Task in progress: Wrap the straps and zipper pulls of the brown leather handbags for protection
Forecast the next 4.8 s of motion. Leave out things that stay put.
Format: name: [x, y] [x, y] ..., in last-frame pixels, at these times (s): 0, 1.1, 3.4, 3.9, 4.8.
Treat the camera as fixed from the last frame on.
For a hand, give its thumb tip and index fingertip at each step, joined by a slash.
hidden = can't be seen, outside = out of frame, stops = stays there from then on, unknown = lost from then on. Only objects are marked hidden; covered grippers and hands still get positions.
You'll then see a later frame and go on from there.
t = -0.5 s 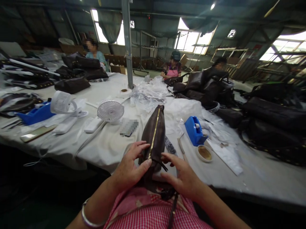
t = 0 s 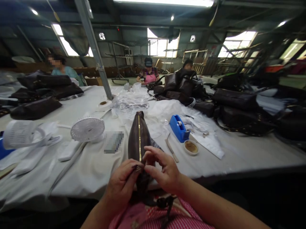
brown leather handbag: [140, 145] [149, 142] hidden hidden [139, 139]
small white wrapping paper: hidden hidden [187, 119] [189, 117] [146, 157]
right hand: [146, 170]/[144, 150] [166, 154]/[164, 159] [184, 120]/[186, 119] [186, 115]/[187, 115] [156, 166]/[152, 170]

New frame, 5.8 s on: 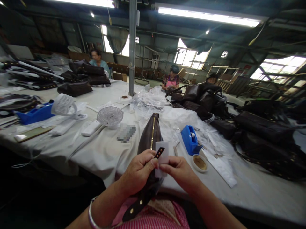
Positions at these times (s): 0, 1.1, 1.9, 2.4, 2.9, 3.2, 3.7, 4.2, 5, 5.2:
brown leather handbag: [152, 141] [148, 141] [144, 144] [142, 144] [143, 143] [143, 142] [145, 144] [149, 141] [151, 141] [151, 145]
small white wrapping paper: [162, 158] [176, 146] [172, 145] [167, 149] [170, 150] [169, 150] [147, 165] [142, 156] [147, 164] [146, 168]
left hand: [158, 160]/[160, 171] [157, 164]/[156, 175] [154, 170]/[153, 178] [153, 168]/[150, 178] [152, 168]/[150, 179] [146, 175]/[149, 168] [142, 183]/[143, 169] [146, 165]/[146, 165] [138, 169]/[137, 174] [143, 169]/[141, 173]
right hand: [161, 166]/[161, 169] [164, 154]/[163, 154] [165, 151]/[166, 152] [162, 155]/[162, 159] [160, 164]/[161, 165] [158, 165]/[157, 164] [148, 171]/[143, 173] [147, 169]/[144, 173] [146, 168]/[143, 173] [153, 163]/[151, 167]

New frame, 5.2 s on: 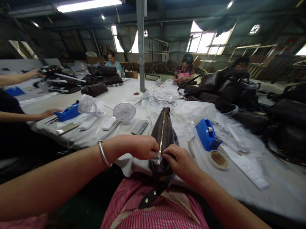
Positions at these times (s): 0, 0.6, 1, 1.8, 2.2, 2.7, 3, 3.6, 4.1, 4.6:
small white wrapping paper: [158, 158] [158, 158] [160, 158] [159, 161] [161, 158] [162, 159] [163, 160] [165, 161] [164, 162] [167, 162]
piece of clear tape: hidden hidden hidden hidden hidden [217, 134] [220, 142] [179, 155] [165, 161] [168, 162]
left hand: [155, 159]/[153, 163] [161, 156]/[152, 162] [159, 159]/[156, 165] [161, 158]/[154, 165] [165, 158]/[156, 167] unknown
right hand: [165, 155]/[163, 158] [163, 159]/[162, 165] [164, 160]/[162, 157] [165, 168]/[158, 162] [225, 133]/[223, 132] [220, 131]/[220, 132] [220, 139]/[221, 141] [182, 149]/[185, 157] [164, 162]/[172, 167] [171, 164]/[171, 166]

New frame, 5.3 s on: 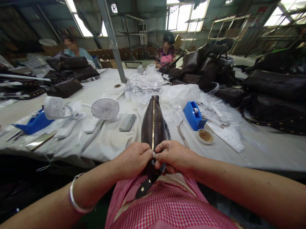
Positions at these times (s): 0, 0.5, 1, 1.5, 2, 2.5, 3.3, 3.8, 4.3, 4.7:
brown leather handbag: [154, 126] [152, 127] [153, 127] [151, 131] [146, 131] stops
small white wrapping paper: [153, 155] [151, 152] [151, 152] [146, 167] stops
left hand: [152, 151]/[147, 162] [150, 152]/[146, 162] [147, 156]/[146, 161] [146, 167]/[148, 168] [151, 186]/[154, 178] [147, 186]/[152, 179] [148, 185]/[153, 176] [149, 184]/[153, 176] [149, 183]/[153, 176] [148, 180]/[151, 178]
right hand: [154, 158]/[155, 154] [151, 157]/[154, 157] [150, 155]/[154, 159] [153, 167]/[155, 170] [150, 162]/[146, 167] [150, 163]/[150, 167] [151, 159]/[141, 171] [151, 160]/[148, 173] [152, 160]/[148, 167] [148, 162]/[150, 164]

